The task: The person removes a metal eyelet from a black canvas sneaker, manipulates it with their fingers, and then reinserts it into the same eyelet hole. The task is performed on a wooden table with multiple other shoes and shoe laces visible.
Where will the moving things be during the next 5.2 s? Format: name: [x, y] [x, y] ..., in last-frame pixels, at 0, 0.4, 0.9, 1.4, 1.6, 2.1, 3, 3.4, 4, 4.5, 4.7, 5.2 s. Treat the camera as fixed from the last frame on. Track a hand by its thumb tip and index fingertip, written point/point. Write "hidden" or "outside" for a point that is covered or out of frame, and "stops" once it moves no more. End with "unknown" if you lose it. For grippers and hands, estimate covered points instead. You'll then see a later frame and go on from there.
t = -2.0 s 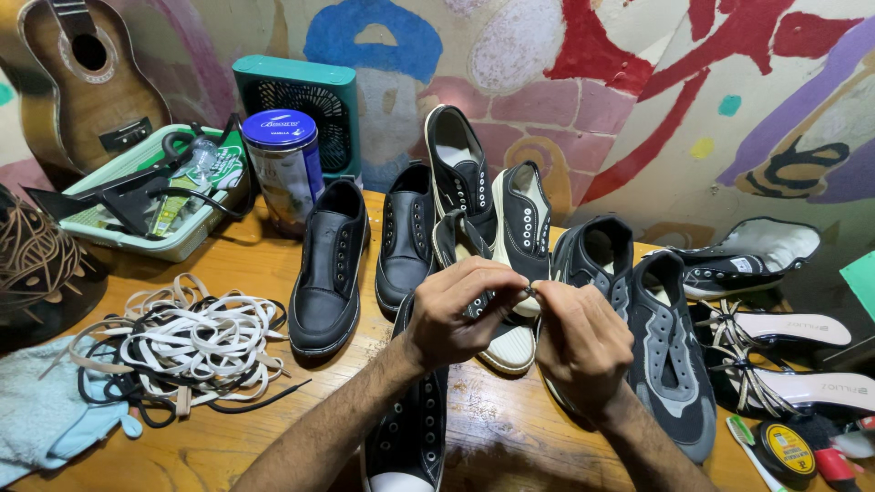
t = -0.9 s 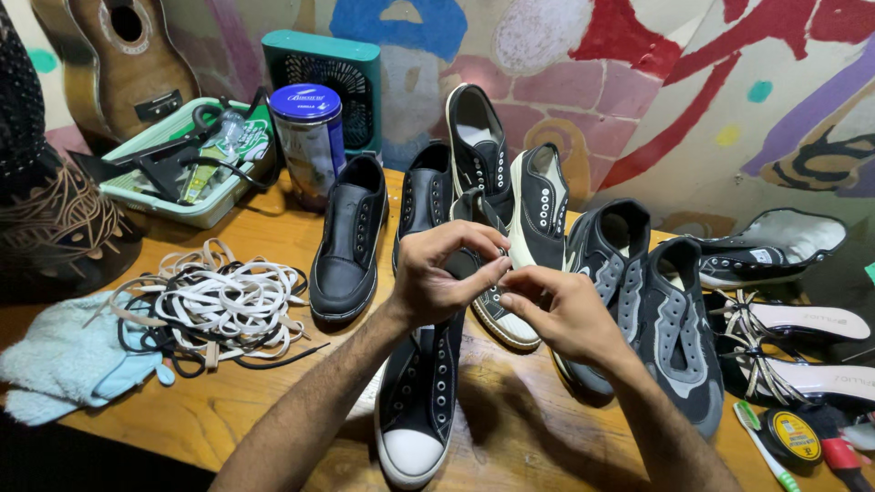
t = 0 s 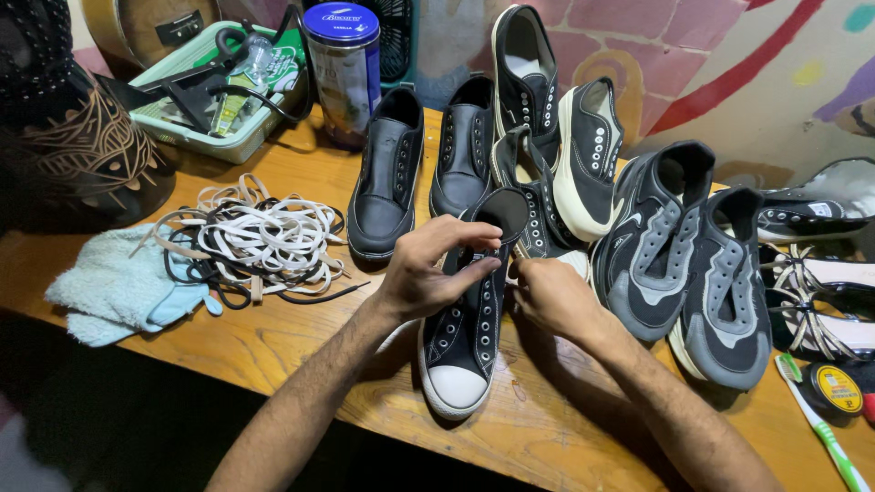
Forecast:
small metal eyelet: [521, 251] [505, 264] [504, 252] [497, 250] [496, 247] [496, 245] [496, 247] [493, 251] [490, 250] [493, 248] [496, 247] [502, 256]
left hand: [494, 262]/[493, 234] [500, 272]/[497, 243] [485, 256]/[479, 225] [488, 247]/[487, 223] [485, 247]/[486, 224] [489, 250]/[488, 225] [491, 253]/[481, 235] [484, 254]/[464, 240] [483, 250]/[454, 236] [485, 246]/[460, 234] [488, 248]/[463, 242] [492, 254]/[471, 260]
right hand: [512, 290]/[520, 280] [513, 270]/[498, 263] [512, 267]/[512, 250] [500, 261]/[505, 246] [499, 259]/[504, 244] [506, 256]/[505, 243] [505, 259]/[504, 248] [495, 259]/[495, 227] [494, 260]/[497, 247] [506, 256]/[504, 244] [504, 256]/[509, 246] [505, 262]/[505, 263]

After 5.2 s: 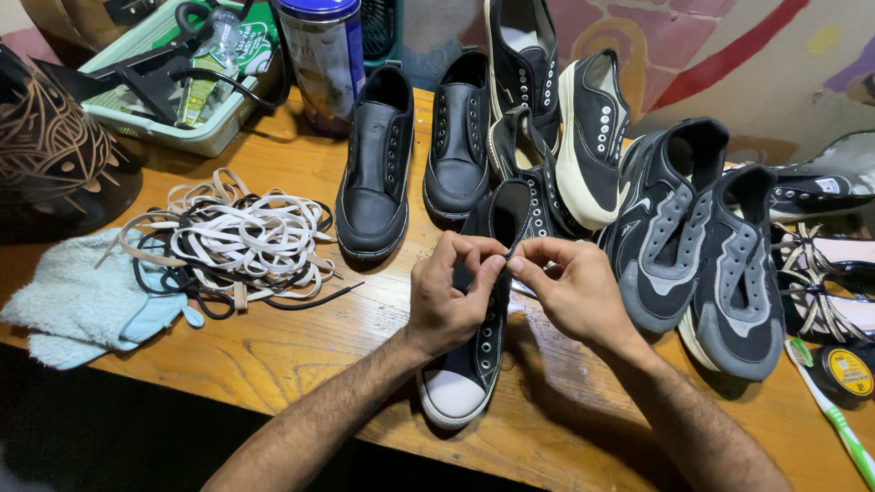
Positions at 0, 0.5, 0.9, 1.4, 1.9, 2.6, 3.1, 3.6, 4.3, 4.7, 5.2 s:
black high-top canvas sneaker with white toe cap: [472, 314] [471, 318] [468, 323] [458, 307] [458, 293] [457, 305] [457, 300] [456, 299] [453, 297] stops
small metal eyelet: [507, 258] [505, 255] [513, 255] [505, 274] [498, 288] [493, 272] [497, 262] [490, 259] stops
left hand: [497, 258]/[474, 265] [494, 255]/[469, 253] [507, 268]/[503, 251] [484, 283]/[489, 268] [473, 294]/[486, 278] [484, 281]/[481, 267] [485, 281]/[490, 264] [482, 276]/[482, 264] [475, 275]/[474, 266] [475, 275]/[478, 262] [476, 264]/[457, 245]
right hand: [509, 264]/[509, 265] [510, 263]/[511, 241] [524, 253]/[530, 245] [517, 278]/[521, 268] [514, 298]/[519, 281] [501, 282]/[500, 267] [503, 268]/[500, 260] [499, 263]/[493, 261] [497, 267]/[496, 255] [496, 261]/[493, 256] [493, 262]/[487, 260]

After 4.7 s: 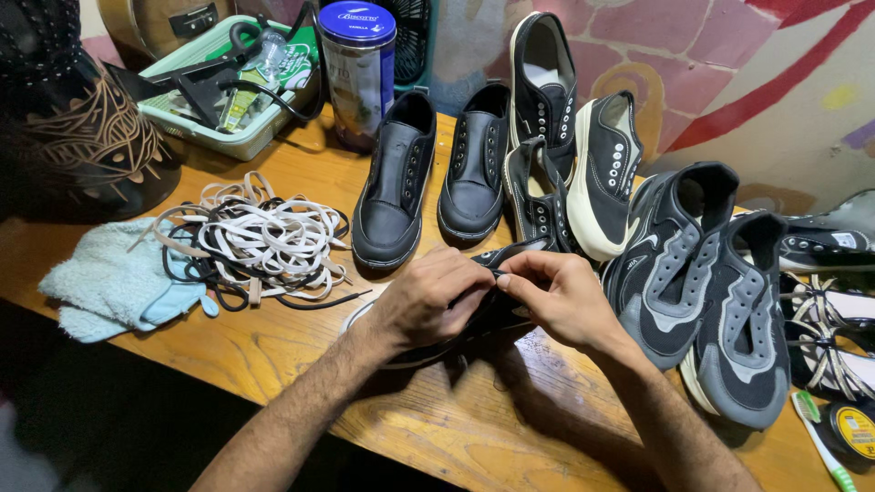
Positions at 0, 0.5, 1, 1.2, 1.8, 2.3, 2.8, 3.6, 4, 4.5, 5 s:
black high-top canvas sneaker with white toe cap: [458, 312] [453, 314] [450, 315] [449, 314] [446, 309] [443, 302] [445, 305] [454, 314] [454, 319] [446, 311] [447, 299]
small metal eyelet: [495, 277] [494, 279] [491, 279] [489, 280] [484, 275] [481, 274] [493, 283] [486, 324] [491, 327] [484, 322] [462, 285]
left hand: [481, 293]/[486, 280] [484, 282]/[468, 262] [483, 289]/[470, 261] [476, 285]/[466, 258] [480, 270]/[471, 252] [478, 266]/[456, 263] [486, 284]/[471, 286] [475, 314]/[479, 336] [481, 335]/[487, 330] [479, 329]/[478, 328] [454, 294]/[456, 297]
right hand: [504, 282]/[501, 277] [501, 283]/[496, 281] [499, 280]/[492, 277] [500, 289]/[498, 269] [499, 295]/[491, 278] [489, 282]/[495, 266] [498, 288]/[497, 280] [507, 335]/[496, 322] [517, 342]/[501, 332] [549, 311]/[554, 298] [549, 315]/[560, 298]

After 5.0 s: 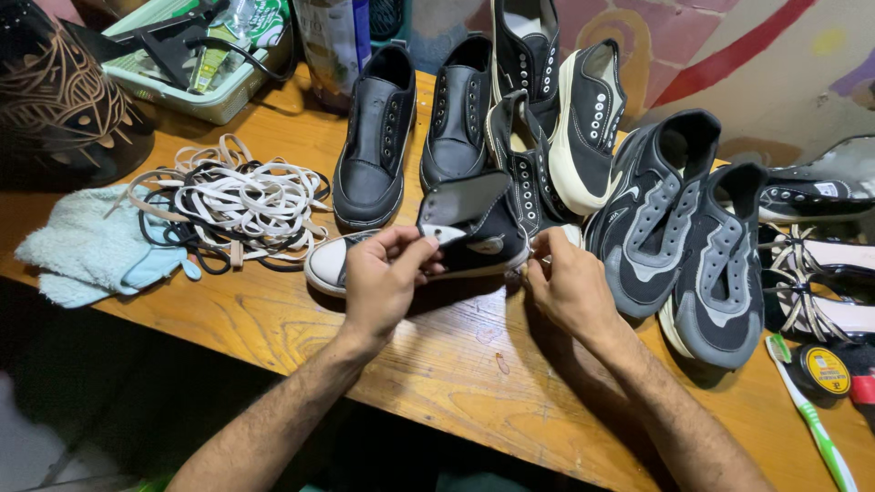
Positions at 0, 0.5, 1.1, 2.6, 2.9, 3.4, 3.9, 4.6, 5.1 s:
black high-top canvas sneaker with white toe cap: [424, 246] [414, 243] [469, 228] [784, 189] [769, 187] [762, 185] stops
small metal eyelet: [439, 232] [433, 227] [477, 202] [810, 202] [805, 203] [805, 207] [813, 204] [807, 210] [805, 208]
small silver metal tool: [522, 269] [565, 258] [627, 242] outside [862, 206] [846, 213] [848, 204] [834, 215] [831, 214]
left hand: [431, 241]/[433, 244] [429, 235]/[431, 240] [470, 214]/[469, 215] [799, 201]/[796, 203] [788, 206]/[790, 205] [791, 209]/[786, 203] [792, 209]/[787, 205] [788, 211]/[784, 211] [785, 209]/[791, 208]
right hand: [528, 261]/[539, 245] [506, 255]/[513, 253] [633, 252]/[647, 245] outside [857, 216]/[861, 201] [844, 220]/[845, 205] [850, 214]/[859, 191] [843, 230]/[847, 201] [840, 220]/[842, 198]

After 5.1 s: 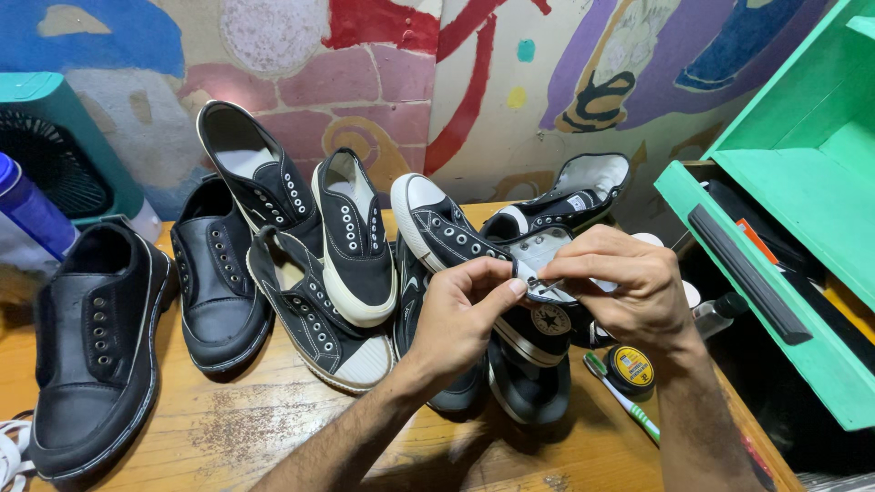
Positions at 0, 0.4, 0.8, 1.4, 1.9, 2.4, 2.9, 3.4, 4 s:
right hand: [561, 284]/[549, 270] [556, 285]/[545, 269] [561, 309]/[544, 280] [563, 291]/[549, 274] [569, 273]/[561, 264] [570, 274]/[556, 264] [567, 271]/[559, 265] [568, 275]/[558, 266] [559, 297]/[549, 278]

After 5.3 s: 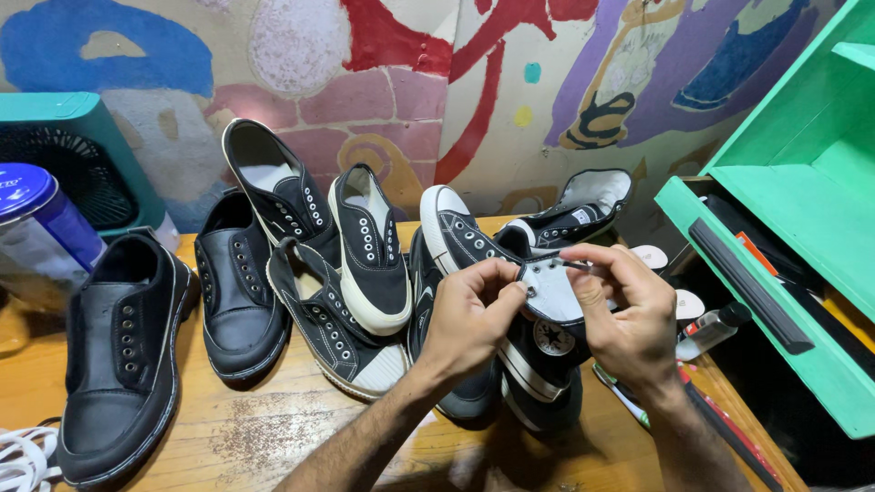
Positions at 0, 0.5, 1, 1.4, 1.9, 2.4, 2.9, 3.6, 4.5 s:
small metal eyelet: [532, 291] [546, 299] [546, 305] [540, 297] stops
small silver metal tool: [571, 265] [574, 290] [572, 292] [575, 256] [567, 277] hidden hidden hidden hidden
left hand: [524, 285]/[528, 294] [537, 295]/[533, 298] [538, 300]/[534, 302] [529, 291]/[534, 296] [528, 289]/[533, 291] [533, 288]/[538, 291] stops
right hand: [569, 272]/[567, 258] [560, 306]/[555, 300] [560, 303]/[563, 310] [581, 261]/[560, 268] [561, 290]/[550, 286] [563, 287]/[554, 292] [566, 289]/[558, 288] [564, 288]/[562, 281] [564, 284]/[556, 289]

